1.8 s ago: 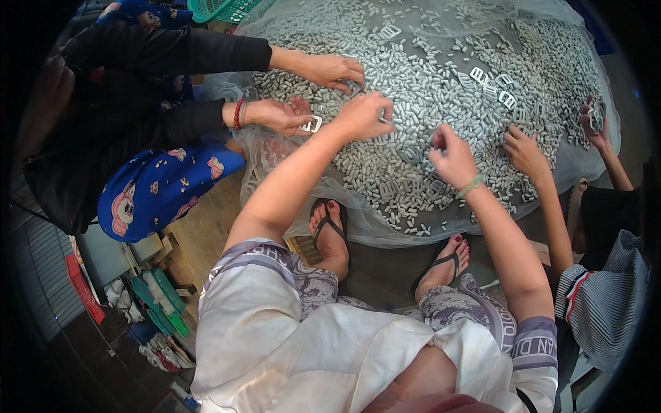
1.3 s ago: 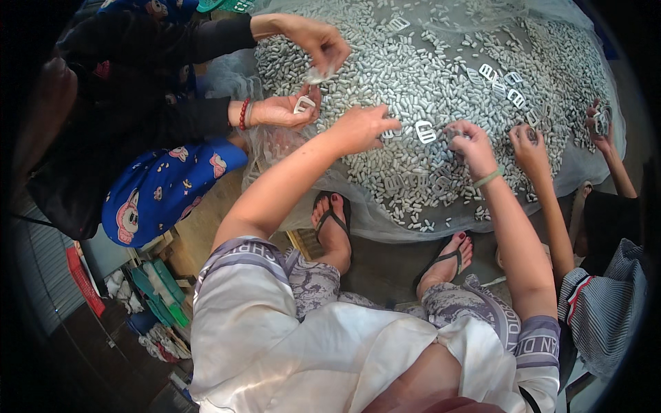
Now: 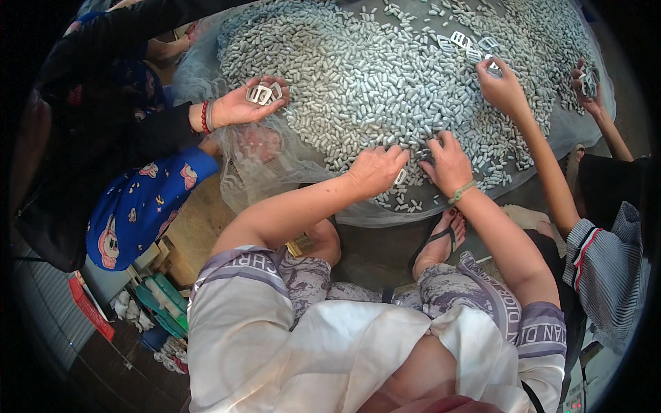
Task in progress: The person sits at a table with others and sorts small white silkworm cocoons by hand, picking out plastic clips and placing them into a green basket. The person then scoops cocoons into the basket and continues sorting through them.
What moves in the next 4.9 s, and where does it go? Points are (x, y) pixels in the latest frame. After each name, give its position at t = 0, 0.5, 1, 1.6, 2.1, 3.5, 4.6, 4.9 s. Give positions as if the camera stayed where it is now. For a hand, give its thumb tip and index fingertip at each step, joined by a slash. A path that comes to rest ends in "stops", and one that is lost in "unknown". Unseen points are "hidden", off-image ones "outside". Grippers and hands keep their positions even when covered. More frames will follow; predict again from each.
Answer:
bunch of silver buckle clips: (400, 173) (428, 109) (422, 73) outside hidden hidden hidden hidden
silver buckle clip: hidden hidden hidden hidden hidden (465, 123) (443, 94) (447, 108)
left hand: (390, 168)/(404, 155) (425, 103)/(428, 94) (390, 52)/(413, 45) outside (442, 75)/(440, 49) (460, 146)/(467, 132) (404, 80)/(407, 60) (435, 108)/(443, 73)
right hand: (426, 164)/(432, 144) (441, 114)/(441, 93) (471, 90)/(476, 68) (482, 105)/(481, 95) (487, 107)/(486, 99) (475, 116)/(471, 126) (440, 102)/(440, 94) (455, 106)/(450, 95)

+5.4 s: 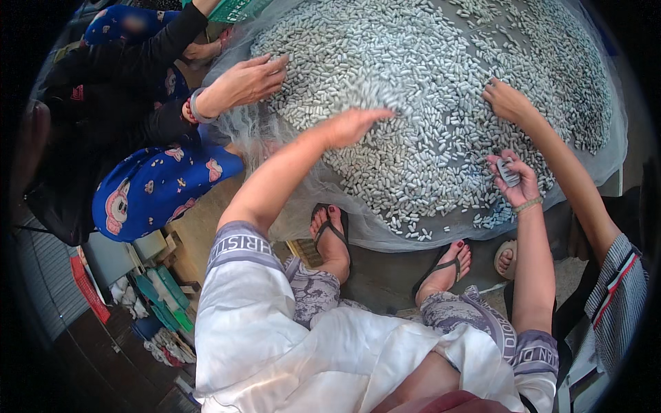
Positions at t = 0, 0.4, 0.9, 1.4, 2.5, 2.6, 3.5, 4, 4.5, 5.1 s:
silver buckle clip: (507, 171) (516, 177) (530, 164) hidden hidden hidden (463, 83) hidden hidden hidden
left hand: (371, 125)/(392, 115) (409, 192)/(441, 186) (458, 160)/(487, 145) (475, 96)/(492, 84) (469, 47)/(472, 30) (469, 47)/(477, 34) (468, 89)/(468, 76) (334, 38)/(309, 25) (366, 47)/(346, 36) (410, 159)/(423, 134)
right hand: (510, 162)/(505, 155) (513, 154)/(514, 159) (535, 141)/(534, 147) (583, 120)/(584, 122) (490, 138)/(487, 138) (491, 139)/(488, 139) (514, 117)/(510, 108) (507, 127)/(511, 120) (514, 127)/(520, 120) (480, 147)/(487, 132)

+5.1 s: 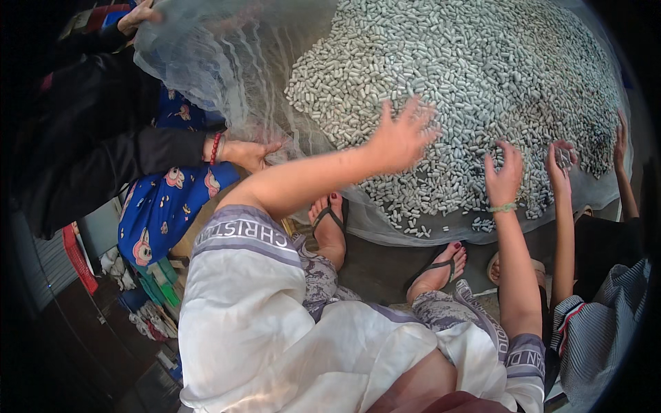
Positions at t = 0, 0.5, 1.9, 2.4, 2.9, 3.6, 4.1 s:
left hand: (418, 158)/(434, 135) (423, 117)/(426, 103) (374, 41)/(354, 19) (395, 44)/(376, 20) (440, 93)/(436, 63) (446, 182)/(468, 169) (451, 133)/(468, 120)
right hand: (489, 155)/(499, 141) (510, 173)/(523, 160) (498, 101)/(520, 86) (449, 173)/(457, 137) (450, 176)/(454, 141) (502, 154)/(514, 142) (521, 167)/(537, 166)

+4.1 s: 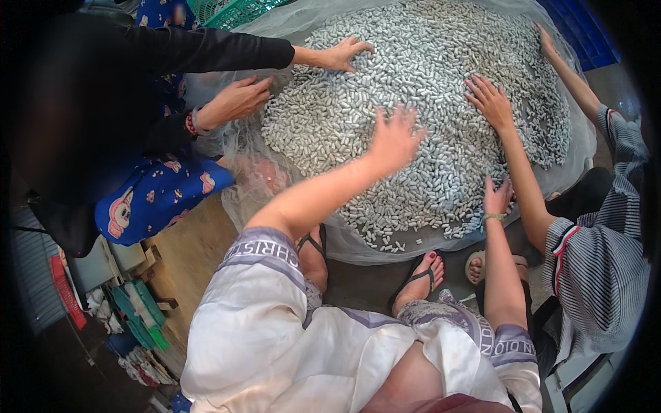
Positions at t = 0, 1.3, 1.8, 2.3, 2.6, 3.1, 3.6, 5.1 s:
left hand: (411, 152)/(424, 137) (378, 174)/(393, 156) (247, 304)/(248, 300) (221, 384)/(224, 376) (190, 366)/(193, 353) (186, 351)/(189, 343) (199, 382)/(204, 381) (217, 410)/(220, 409)
right hand: (487, 178)/(504, 174) (449, 149)/(457, 133) (468, 237)/(470, 234) (506, 324)/(506, 315) (511, 355)/(507, 348) (456, 372)/(460, 360) (283, 308)/(310, 285) (132, 320)/(135, 319)

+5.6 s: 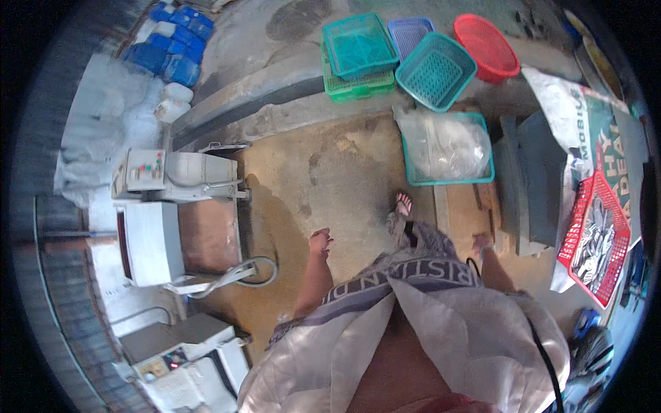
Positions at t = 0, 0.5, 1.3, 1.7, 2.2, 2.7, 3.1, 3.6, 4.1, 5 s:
empty teal rectangular plastic basket: (359, 45) (359, 45) (345, 48) (328, 46) (352, 82) (439, 189) (460, 297) (445, 384) outside outside
left hand: (321, 233)/(319, 234) (296, 135)/(295, 142) (331, 72)/(335, 77) (320, 63)/(320, 67) (375, 132)/(375, 135) (394, 155)/(396, 156) (446, 242)/(441, 241) (440, 342)/(440, 337) (430, 385)/(430, 382) (441, 381)/(438, 375)
right hand: (469, 234)/(467, 235) (457, 193)/(454, 195) (266, 258)/(262, 266) (285, 242)/(282, 248) (271, 277)/(270, 276) (316, 305)/(316, 306) (315, 327)/(314, 325) (343, 374)/(340, 363) outside/(382, 405) outside

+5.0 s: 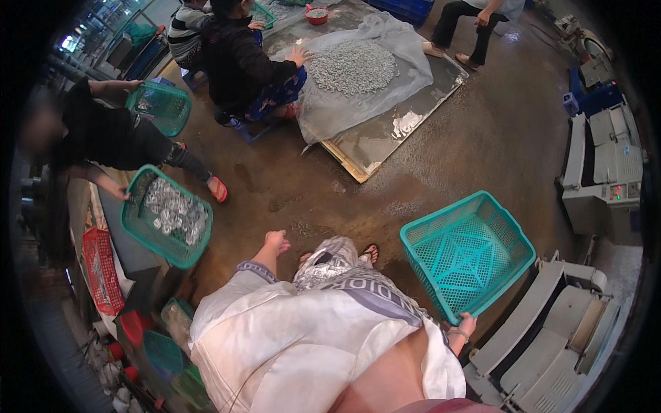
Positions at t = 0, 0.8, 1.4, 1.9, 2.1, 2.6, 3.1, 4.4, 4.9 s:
empty teal rectangular plastic basket: (467, 256) (501, 129) (499, 64) (478, 30) (472, 19) (448, 8) (425, 9) (421, 18) (419, 14)
left hand: (285, 229)/(286, 235) (402, 113)/(399, 117) (409, 94)/(407, 102) (409, 53)/(407, 60) (406, 32)/(404, 38) (401, 43)/(394, 53) (448, 60)/(446, 57) (376, 31)/(372, 29) (380, 61)/(375, 61)
right hand: (461, 313)/(473, 304) (528, 168)/(532, 160) (530, 84)/(529, 80) (512, 38)/(509, 36) (505, 25)/(502, 23) (483, 3)/(478, 4) outside (456, 7)/(448, 4) (453, 4)/(443, 1)

